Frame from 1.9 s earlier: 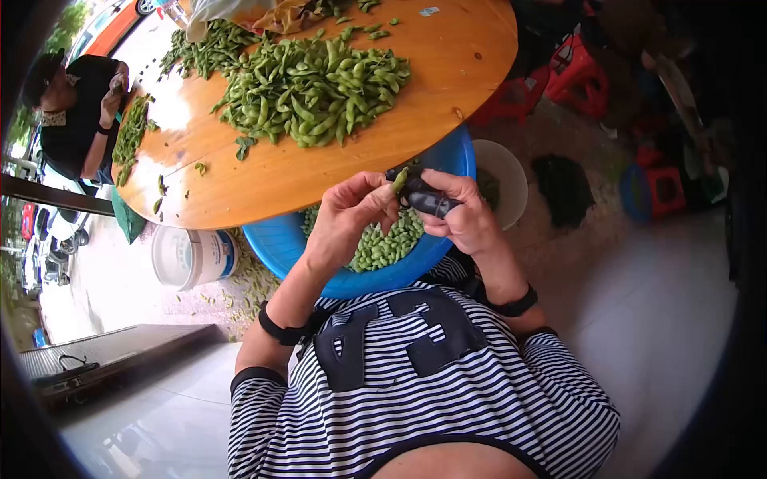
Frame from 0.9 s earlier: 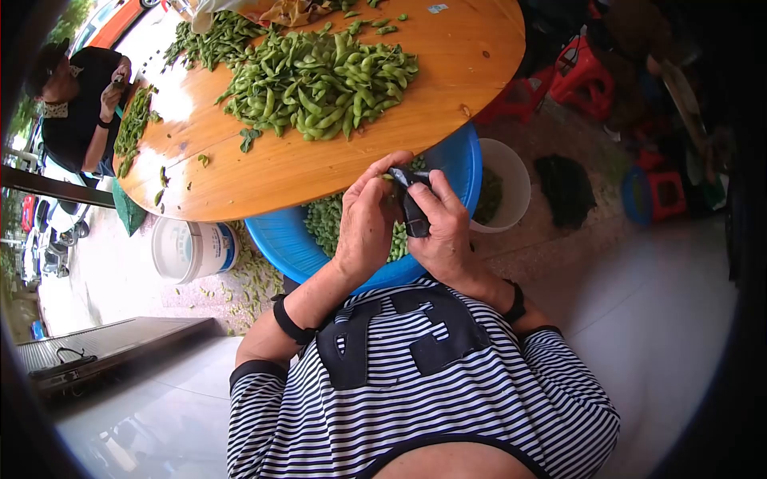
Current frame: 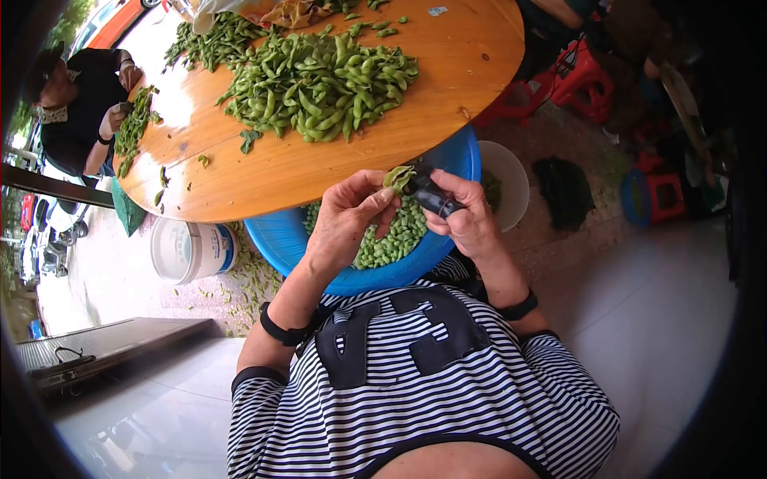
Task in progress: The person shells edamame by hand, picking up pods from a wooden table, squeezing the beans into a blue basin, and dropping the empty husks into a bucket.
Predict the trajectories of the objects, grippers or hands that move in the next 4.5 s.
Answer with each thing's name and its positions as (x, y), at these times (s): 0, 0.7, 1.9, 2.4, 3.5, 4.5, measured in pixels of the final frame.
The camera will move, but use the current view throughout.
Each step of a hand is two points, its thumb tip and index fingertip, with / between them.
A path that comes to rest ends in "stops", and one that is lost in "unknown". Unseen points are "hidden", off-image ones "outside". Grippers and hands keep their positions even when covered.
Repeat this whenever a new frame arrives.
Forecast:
green edamame pod: hidden hidden hidden (394, 174) (391, 196) (470, 158)
left hand: (389, 184)/(398, 187) (390, 189)/(395, 210) (314, 129)/(313, 121) (386, 183)/(382, 180) (389, 196)/(394, 211) (389, 228)/(401, 222)
right hand: (442, 210)/(419, 192) (437, 205)/(408, 195) (485, 174)/(477, 157) (432, 203)/(405, 190) (421, 216)/(406, 195) (493, 187)/(492, 164)

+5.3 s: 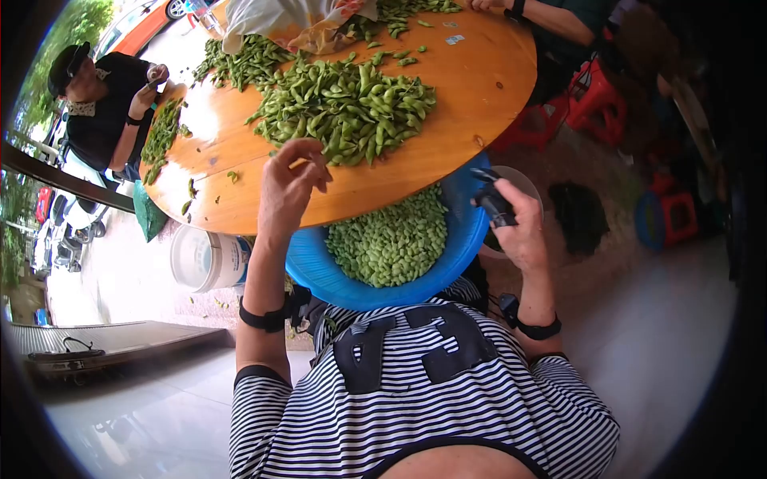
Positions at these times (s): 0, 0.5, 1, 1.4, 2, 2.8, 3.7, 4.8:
green edamame pod: hidden (416, 199) (416, 217) (414, 218) (412, 204) (401, 228) (427, 203) hidden
left hand: (322, 160)/(325, 153) (404, 212)/(408, 208) (404, 229)/(408, 220) (416, 235)/(406, 222) (402, 213)/(399, 186) (392, 225)/(392, 243) (404, 242)/(424, 228) (399, 200)/(405, 205)
right hand: (491, 206)/(482, 186) (445, 230)/(422, 214) (450, 235)/(421, 218) (439, 247)/(421, 225) (432, 229)/(425, 206) (443, 250)/(423, 236) (456, 224)/(455, 207) (441, 234)/(416, 213)

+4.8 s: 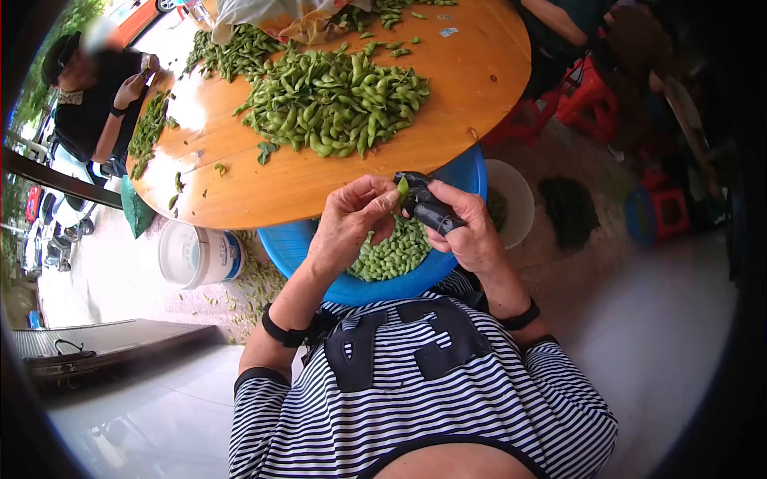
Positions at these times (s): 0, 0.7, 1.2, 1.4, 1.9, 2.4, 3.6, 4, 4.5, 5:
green edamame pod: (401, 188) (410, 198) (401, 201) (397, 212) (392, 206) (399, 205) (504, 164) hidden hidden hidden
green edamame pod: hidden hidden hidden hidden hidden hidden hidden hidden (392, 187) (405, 198)
left hand: (393, 192)/(398, 197) (405, 208)/(404, 211) (399, 207)/(399, 209) (388, 203)/(398, 228) (390, 201)/(409, 200) (392, 200)/(403, 207) (393, 234)/(400, 231) (305, 155)/(315, 146) (388, 198)/(392, 197) (393, 208)/(397, 203)
right hand: (436, 227)/(410, 205) (439, 229)/(415, 209) (436, 224)/(421, 206) (437, 241)/(418, 228) (421, 240)/(409, 211) (432, 229)/(415, 216) (520, 192)/(519, 173) (530, 194)/(531, 174) (425, 214)/(407, 196) (437, 232)/(418, 209)

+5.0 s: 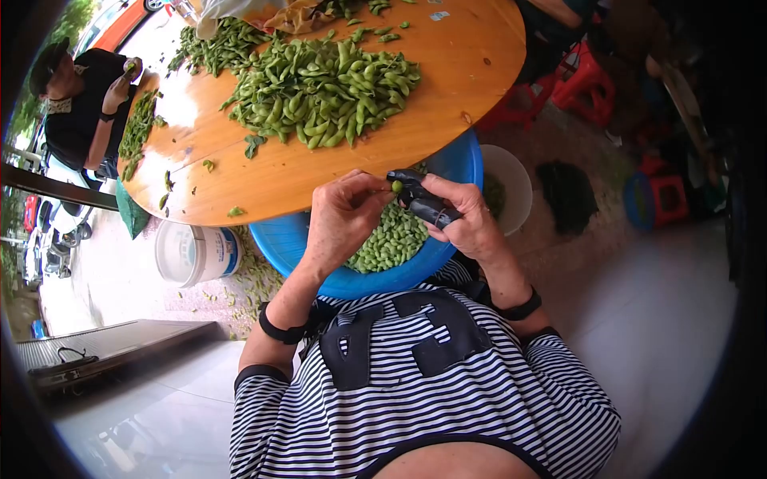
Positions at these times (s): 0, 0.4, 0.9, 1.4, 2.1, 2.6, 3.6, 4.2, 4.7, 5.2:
green edamame pod: (397, 187) (402, 213) (388, 209) (402, 196) (402, 194) (401, 194) (378, 198) (413, 203) hidden hidden
small green edamame pod: (236, 212) (236, 212) (236, 212) (236, 212) (236, 212) (236, 212) (236, 212) (236, 212) (236, 212) (247, 201)
left hand: (384, 197)/(388, 193) (395, 215)/(394, 213) (389, 212)/(387, 214) (392, 214)/(399, 219) (388, 210)/(383, 209) (387, 213)/(383, 211) (384, 218)/(391, 209) (385, 231)/(402, 207) (224, 221)/(220, 207) (243, 207)/(242, 201)
right hand: (431, 221)/(410, 198) (450, 224)/(414, 202) (421, 228)/(404, 204) (434, 208)/(420, 189) (435, 223)/(404, 200) (441, 222)/(408, 204) (418, 224)/(405, 201) (436, 193)/(437, 172) (535, 172)/(536, 147) (415, 208)/(403, 189)

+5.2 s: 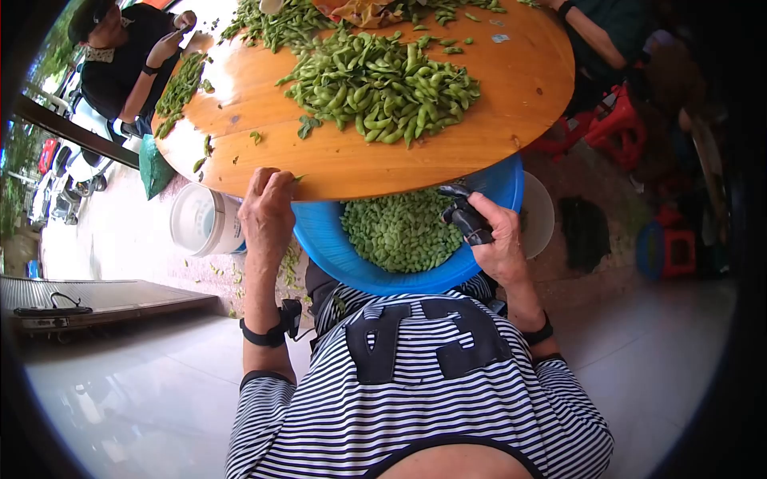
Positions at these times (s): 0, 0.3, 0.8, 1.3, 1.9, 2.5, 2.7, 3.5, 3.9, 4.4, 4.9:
small green edamame pod: (295, 180) (432, 202) (441, 200) (435, 206) (458, 202) hidden hidden hidden hidden hidden hidden
green edamame pod: hidden hidden hidden hidden hidden hidden (420, 167) (438, 203) (435, 194) (440, 197) (462, 191)
left hand: (291, 185)/(291, 179) (426, 206)/(427, 209) (435, 201)/(433, 205) (436, 217)/(423, 214) (436, 222)/(447, 216) (374, 125)/(375, 116) (415, 173)/(411, 168) (429, 207)/(427, 207) (431, 202)/(428, 201) (434, 198)/(440, 212) (431, 231)/(453, 213)
right hand: (463, 217)/(455, 197) (464, 237)/(442, 225) (471, 224)/(448, 202) (455, 232)/(450, 210) (479, 225)/(474, 207) (534, 202)/(536, 183) (468, 203)/(459, 181) (474, 223)/(450, 205) (459, 223)/(448, 201) (459, 224)/(454, 196) (485, 211)/(485, 194)

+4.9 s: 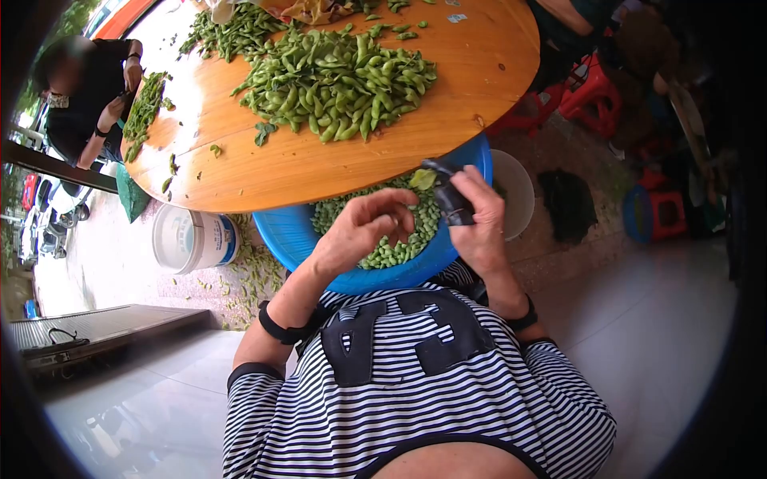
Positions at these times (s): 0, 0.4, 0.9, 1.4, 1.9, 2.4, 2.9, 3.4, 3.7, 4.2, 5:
green edamame pod: hidden hidden (361, 156) (402, 176) (407, 186) (416, 176) (419, 181) (412, 190) (408, 178) (403, 184) (517, 152)
left hand: (395, 224)/(416, 203) (349, 141)/(352, 127) (340, 170)/(340, 160) (393, 189)/(391, 185) (394, 197)/(390, 191) (405, 187)/(406, 186) (413, 195)/(405, 197) (418, 198)/(406, 194) (401, 186)/(401, 183) (400, 185)/(415, 189) (395, 223)/(408, 215)
right hand: (449, 198)/(446, 180) (546, 188)/(549, 170) (441, 206)/(422, 185) (432, 199)/(411, 189) (437, 209)/(417, 197) (452, 207)/(432, 199) (447, 211)/(426, 204) (441, 221)/(422, 204) (437, 211)/(424, 190) (432, 218)/(425, 195) (530, 185)/(532, 165)

